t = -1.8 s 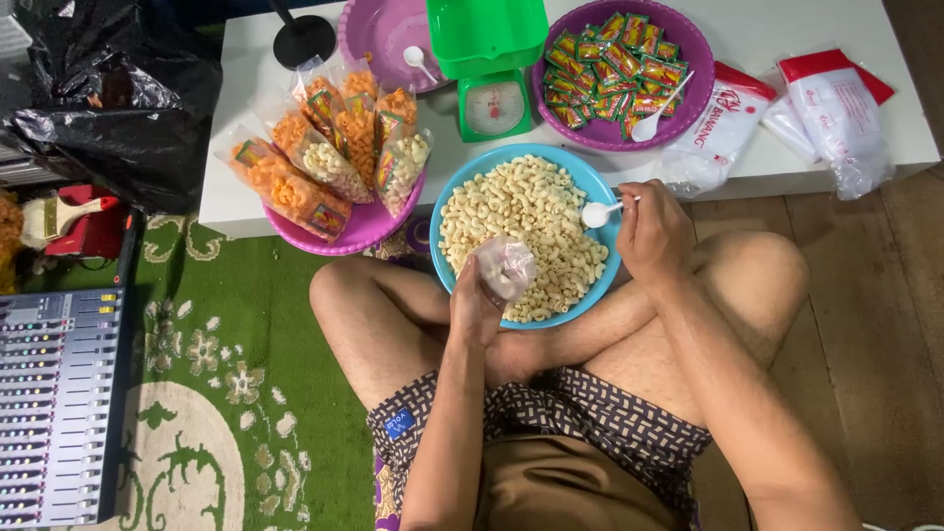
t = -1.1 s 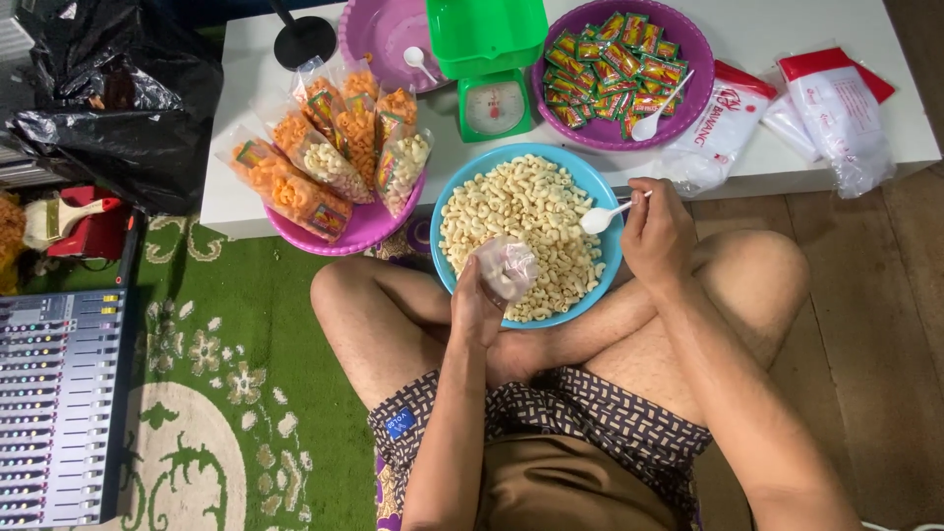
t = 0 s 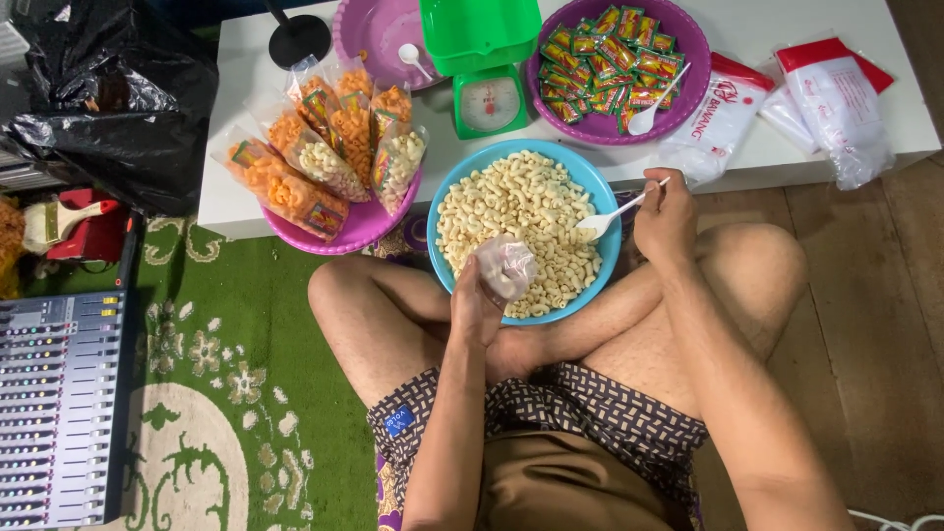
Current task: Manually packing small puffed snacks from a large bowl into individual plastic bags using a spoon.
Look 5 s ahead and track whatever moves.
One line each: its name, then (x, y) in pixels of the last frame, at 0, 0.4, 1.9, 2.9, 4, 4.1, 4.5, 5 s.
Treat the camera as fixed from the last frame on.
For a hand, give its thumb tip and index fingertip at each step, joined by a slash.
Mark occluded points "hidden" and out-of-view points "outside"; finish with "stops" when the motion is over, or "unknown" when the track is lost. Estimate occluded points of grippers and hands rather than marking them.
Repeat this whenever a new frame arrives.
white plastic spoon: (619, 211) (619, 208) (552, 246) (523, 255) (517, 259) (520, 257) (538, 239) (526, 248)
right hand: (655, 184)/(646, 177) (664, 184)/(654, 174) (588, 211)/(573, 202) (547, 242)/(534, 235) (537, 255)/(527, 245) (545, 248)/(532, 235) (571, 227)/(561, 219) (553, 240)/(539, 234)

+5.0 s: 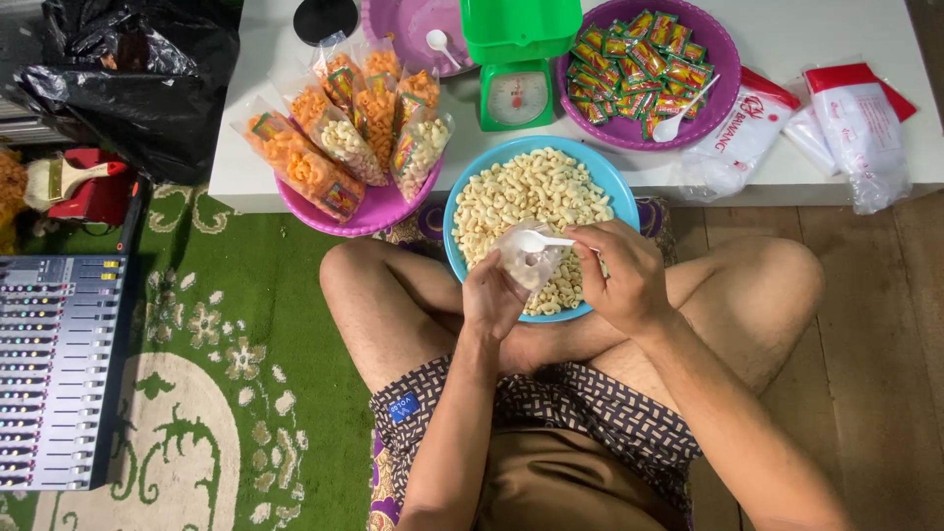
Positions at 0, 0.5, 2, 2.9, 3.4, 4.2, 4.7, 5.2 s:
white plastic spoon: (550, 242) (552, 237) (613, 230) (612, 220) (540, 251) (625, 218) (623, 213) (654, 221)
small clear plastic snack bag: (528, 260) (522, 265) (495, 261) (505, 263) (513, 265) (480, 271) (474, 272) (491, 268)
left hand: (496, 241)/(519, 230) (482, 243)/(514, 236) (439, 237)/(486, 238) (453, 239)/(492, 238) (455, 226)/(487, 232) (444, 245)/(479, 251) (428, 257)/(470, 256) (433, 247)/(481, 231)
right hand: (579, 236)/(566, 229) (586, 232)/(572, 222) (649, 208)/(638, 205) (672, 195)/(658, 186) (566, 240)/(557, 224) (665, 210)/(655, 191) (633, 196)/(625, 187) (648, 195)/(731, 162)

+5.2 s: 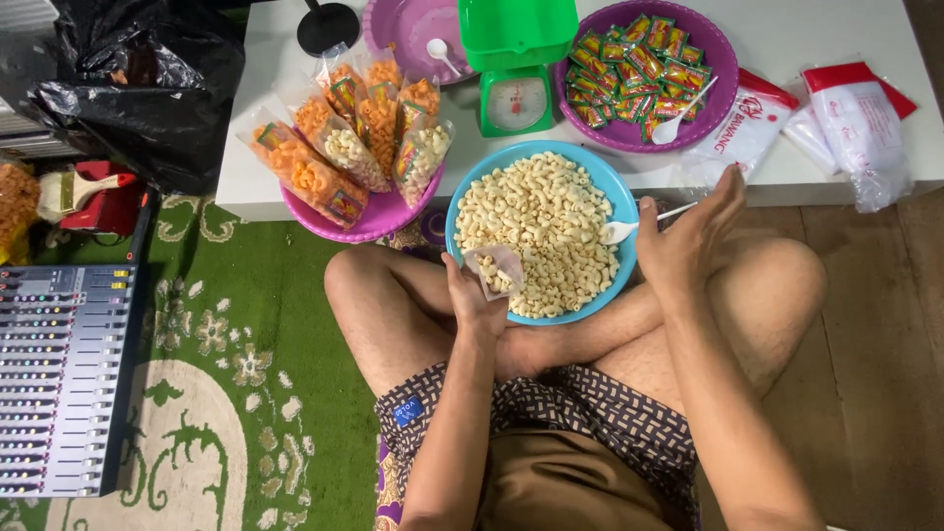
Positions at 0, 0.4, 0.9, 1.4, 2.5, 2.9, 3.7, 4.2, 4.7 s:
small clear plastic snack bag: (494, 271) (520, 257) (551, 247) (552, 261) (559, 247) (563, 252) (558, 248) (559, 240) (557, 239)
left hand: (436, 251)/(483, 235) (468, 239)/(508, 229) (541, 261)/(525, 246) (528, 262)/(535, 246) (560, 255)/(550, 234) (540, 249)/(535, 243) (539, 250)/(535, 239) (541, 252)/(536, 249) (530, 243)/(524, 237)
right hand: (648, 195)/(730, 161) (544, 245)/(545, 241) (572, 239)/(577, 239) (570, 243)/(570, 238) (577, 238)/(578, 235) (583, 233)/(583, 236) (574, 236)/(575, 234) (575, 238)/(575, 238) (591, 234)/(594, 232)

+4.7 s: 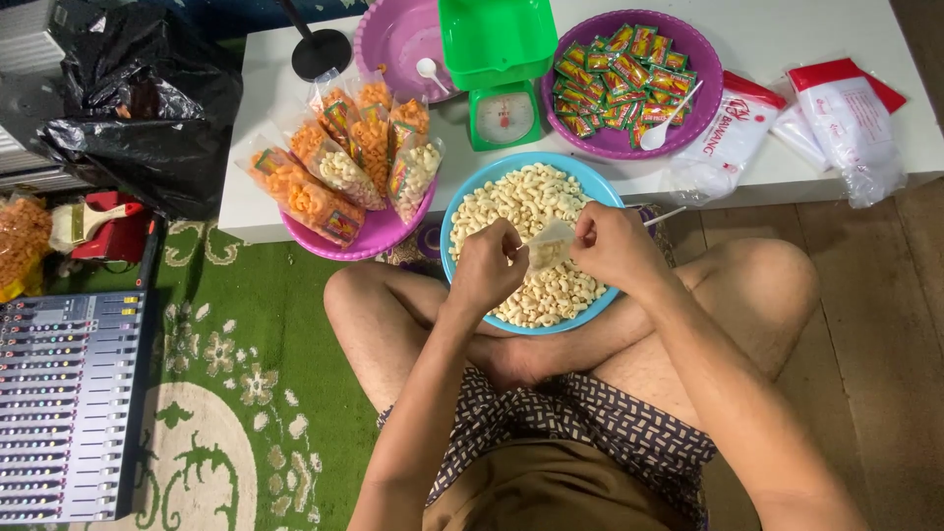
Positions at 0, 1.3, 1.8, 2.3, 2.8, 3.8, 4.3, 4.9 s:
small clear plastic snack bag: (547, 248) (531, 250) (536, 264) (525, 262) (540, 247) (539, 254) (537, 251) (534, 259)
left hand: (521, 253)/(515, 247) (482, 240)/(507, 233) (489, 247)/(518, 250) (476, 237)/(510, 245) (519, 245)/(533, 242) (508, 246)/(516, 249) (497, 240)/(522, 244) (493, 244)/(522, 238)
right hand: (580, 242)/(583, 240) (545, 250)/(560, 236) (530, 259)/(536, 250) (544, 247)/(554, 244) (569, 243)/(573, 243) (572, 248)/(571, 247) (565, 249)/(564, 247) (560, 247)/(564, 236)

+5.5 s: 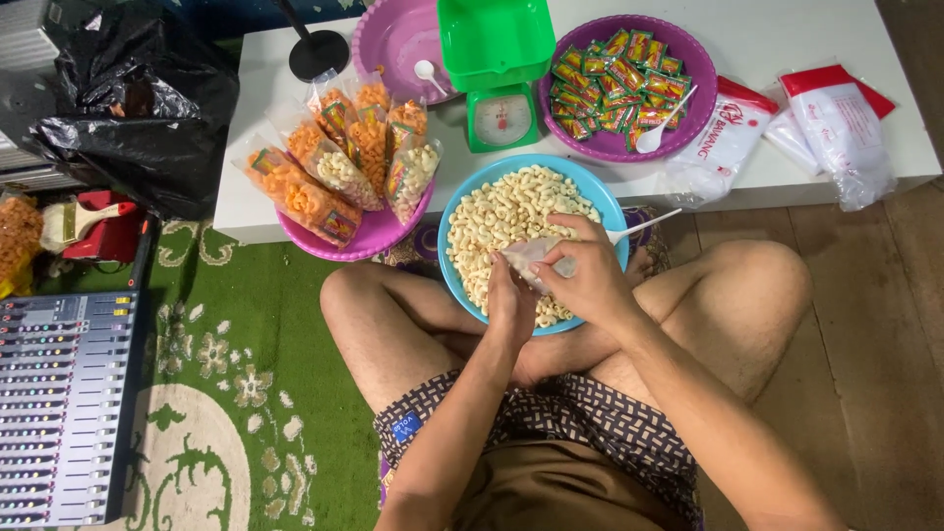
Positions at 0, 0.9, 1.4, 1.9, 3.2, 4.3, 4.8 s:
white plastic spoon: (639, 227) (639, 227) (639, 227) (628, 231) (617, 202) (628, 226) (622, 223)
small clear plastic snack bag: (533, 261) (522, 263) (524, 266) (504, 270) stops
left hand: (489, 249)/(512, 238) (477, 251)/(504, 246) (479, 248)/(517, 243) (468, 251)/(499, 246) stops
right hand: (534, 268)/(542, 263) (549, 288)/(553, 284) (568, 242)/(576, 240) (640, 221)/(648, 211) (642, 203)/(630, 199) (661, 213)/(652, 211) (661, 211)/(651, 208)

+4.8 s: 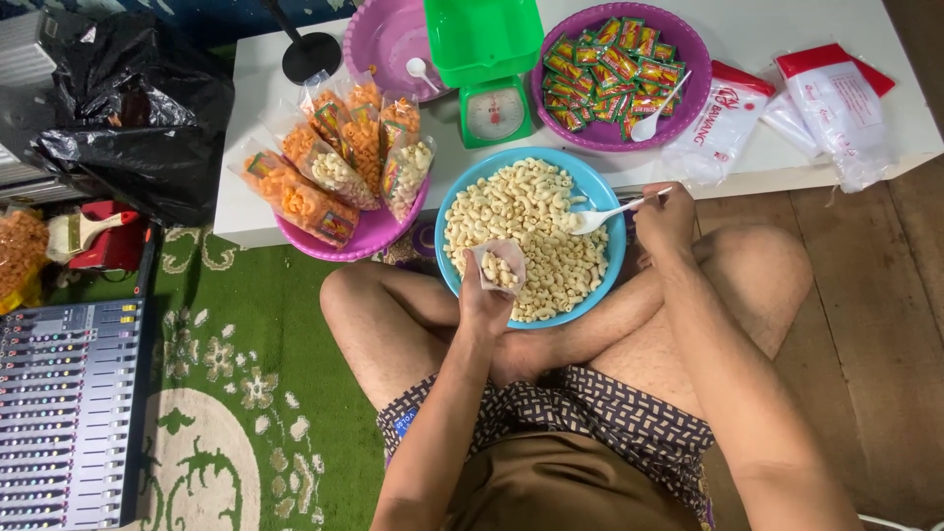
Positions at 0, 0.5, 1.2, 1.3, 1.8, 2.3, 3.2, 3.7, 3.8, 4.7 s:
white plastic spoon: (617, 211) (618, 208) (593, 209) (575, 216) (515, 241) (522, 244) (619, 191) (601, 194) (604, 193) (612, 200)
right hand: (657, 196)/(647, 194) (656, 193)/(649, 191) (644, 192)/(637, 186) (622, 197)/(615, 189) (541, 243)/(525, 238) (549, 241)/(534, 240) (638, 178)/(635, 177) (625, 183)/(617, 179) (635, 179)/(623, 176) (655, 176)/(644, 174)

